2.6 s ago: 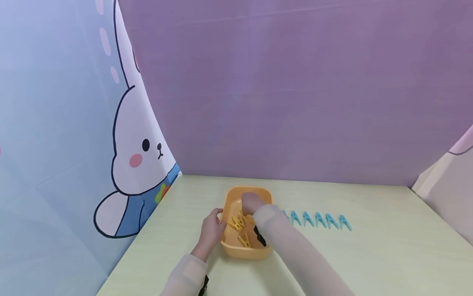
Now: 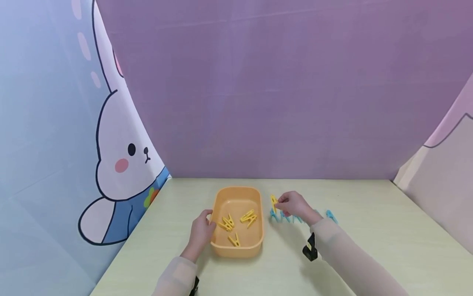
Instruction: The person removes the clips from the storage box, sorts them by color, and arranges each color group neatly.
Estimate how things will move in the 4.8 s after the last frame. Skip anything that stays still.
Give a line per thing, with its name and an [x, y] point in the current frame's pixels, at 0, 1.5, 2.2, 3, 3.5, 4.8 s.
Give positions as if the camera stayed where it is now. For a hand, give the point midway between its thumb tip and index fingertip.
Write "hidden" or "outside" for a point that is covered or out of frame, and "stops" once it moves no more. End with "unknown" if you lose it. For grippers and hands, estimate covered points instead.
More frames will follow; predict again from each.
yellow clothespin: [274, 203] [274, 227] [275, 232] stops
right hand: [275, 206] [274, 232] [276, 235] [276, 235] [277, 235] [274, 212]

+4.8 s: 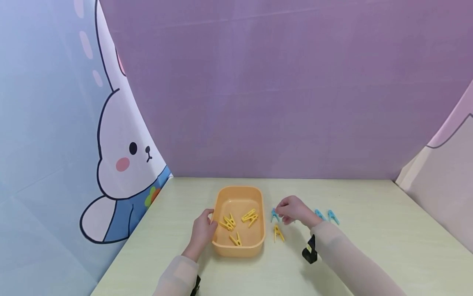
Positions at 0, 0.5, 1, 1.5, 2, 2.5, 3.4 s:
right hand: [274, 212] [267, 208] [255, 210] [244, 217] [237, 229] [236, 236] [235, 239]

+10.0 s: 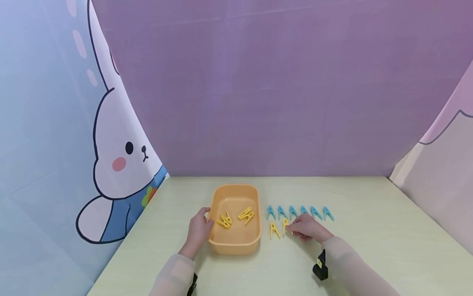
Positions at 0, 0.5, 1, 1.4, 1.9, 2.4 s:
right hand: [288, 232] [287, 233] [287, 233] [288, 233] [289, 232] [279, 213]

